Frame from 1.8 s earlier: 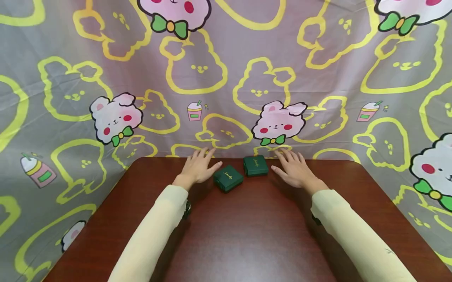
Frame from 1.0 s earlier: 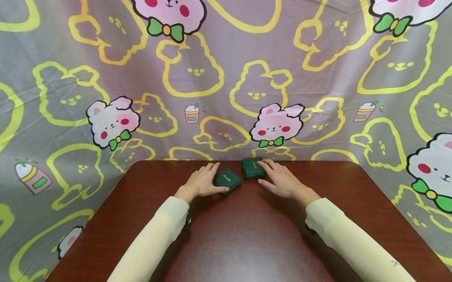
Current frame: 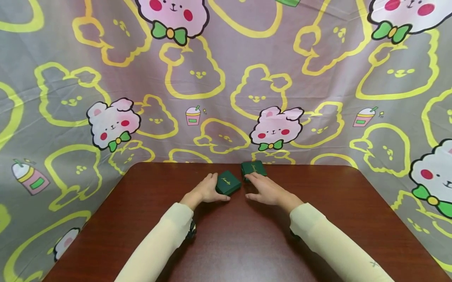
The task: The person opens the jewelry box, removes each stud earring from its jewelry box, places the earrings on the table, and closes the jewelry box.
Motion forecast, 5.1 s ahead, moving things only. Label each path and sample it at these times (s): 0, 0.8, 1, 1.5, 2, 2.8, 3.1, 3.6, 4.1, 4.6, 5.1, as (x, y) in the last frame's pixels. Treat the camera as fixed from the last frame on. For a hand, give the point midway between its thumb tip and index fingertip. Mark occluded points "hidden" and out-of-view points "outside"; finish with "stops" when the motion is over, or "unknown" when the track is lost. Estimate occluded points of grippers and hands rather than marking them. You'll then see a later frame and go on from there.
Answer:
green jewelry box lid with gold lettering: (227, 182) (227, 181) (228, 181) (231, 182) (235, 186) (238, 186) (240, 187) (240, 189) (242, 189) (244, 190) (247, 195)
green jewelry box base with black lining: (227, 186) (227, 185) (228, 186) (231, 187) (235, 190) (238, 191) (240, 192) (240, 193) (242, 193) (245, 196) (247, 200)
left hand: (223, 186) (222, 185) (223, 185) (225, 186) (230, 190) (233, 191) (234, 191) (235, 193) (237, 194) (239, 196) (241, 200)
right hand: (245, 186) (241, 186) (240, 186) (239, 184) (239, 186) (241, 188) (243, 188) (245, 189) (246, 190) (249, 193) (251, 197)

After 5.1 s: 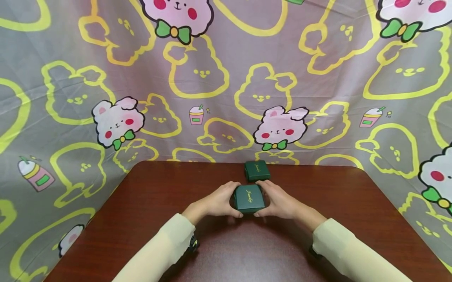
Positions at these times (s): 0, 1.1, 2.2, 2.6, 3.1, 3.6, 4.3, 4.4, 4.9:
left hand: (243, 201) (245, 207) (242, 205) (243, 205) (243, 206) (243, 206) (241, 211) stops
right hand: (254, 198) (257, 205) (257, 204) (251, 203) (245, 203) stops

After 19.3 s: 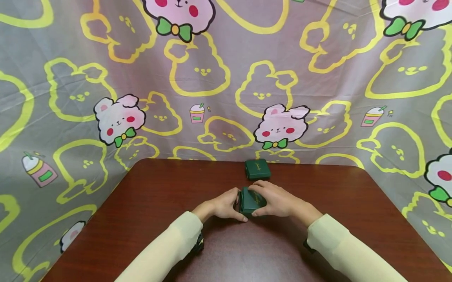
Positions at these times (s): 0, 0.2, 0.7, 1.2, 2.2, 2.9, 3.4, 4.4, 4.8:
green jewelry box lid with gold lettering: (254, 199) (255, 198) (257, 196) (261, 197) (265, 198) (268, 198) (271, 195) (277, 192) (279, 191)
right hand: (249, 203) (249, 203) (251, 201) (255, 201) (260, 202) (263, 200) (266, 198) (272, 194) (274, 193)

